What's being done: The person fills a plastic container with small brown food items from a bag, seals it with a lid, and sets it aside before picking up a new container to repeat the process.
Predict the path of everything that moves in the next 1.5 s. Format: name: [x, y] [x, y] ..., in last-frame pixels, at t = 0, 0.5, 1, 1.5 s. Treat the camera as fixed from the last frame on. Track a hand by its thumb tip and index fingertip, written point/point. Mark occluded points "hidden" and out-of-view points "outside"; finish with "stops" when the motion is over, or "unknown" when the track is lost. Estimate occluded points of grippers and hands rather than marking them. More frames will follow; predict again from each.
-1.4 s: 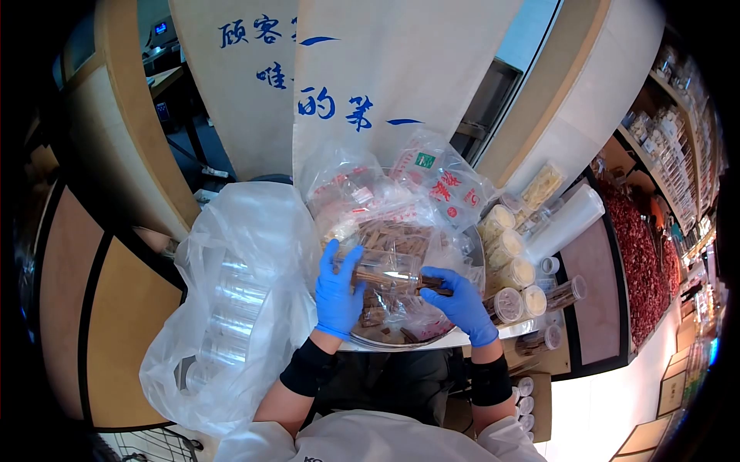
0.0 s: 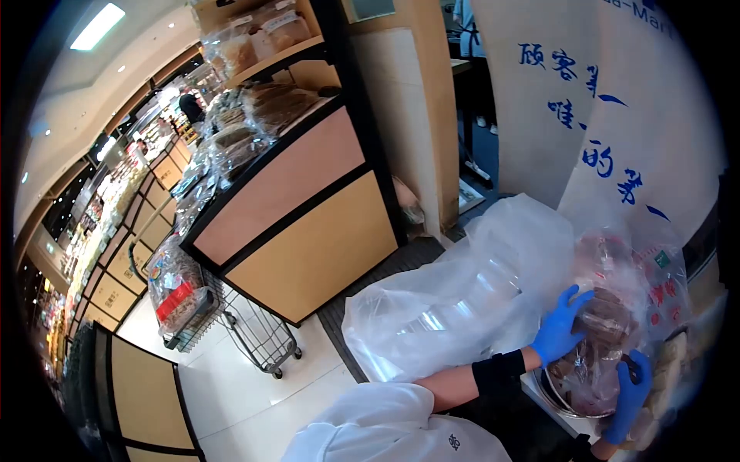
clear plastic jar with brown sticks: [601, 314] [601, 324] [595, 335] [599, 332]
brown cinnamon stick: [631, 366] [633, 363] [606, 353] hidden
left hand: [580, 326]/[591, 289] [573, 324]/[589, 293] [578, 334]/[599, 306] [578, 337]/[599, 306]
right hand: [622, 366]/[631, 353] [623, 362]/[632, 348] [613, 360]/[619, 341] [609, 356]/[618, 339]

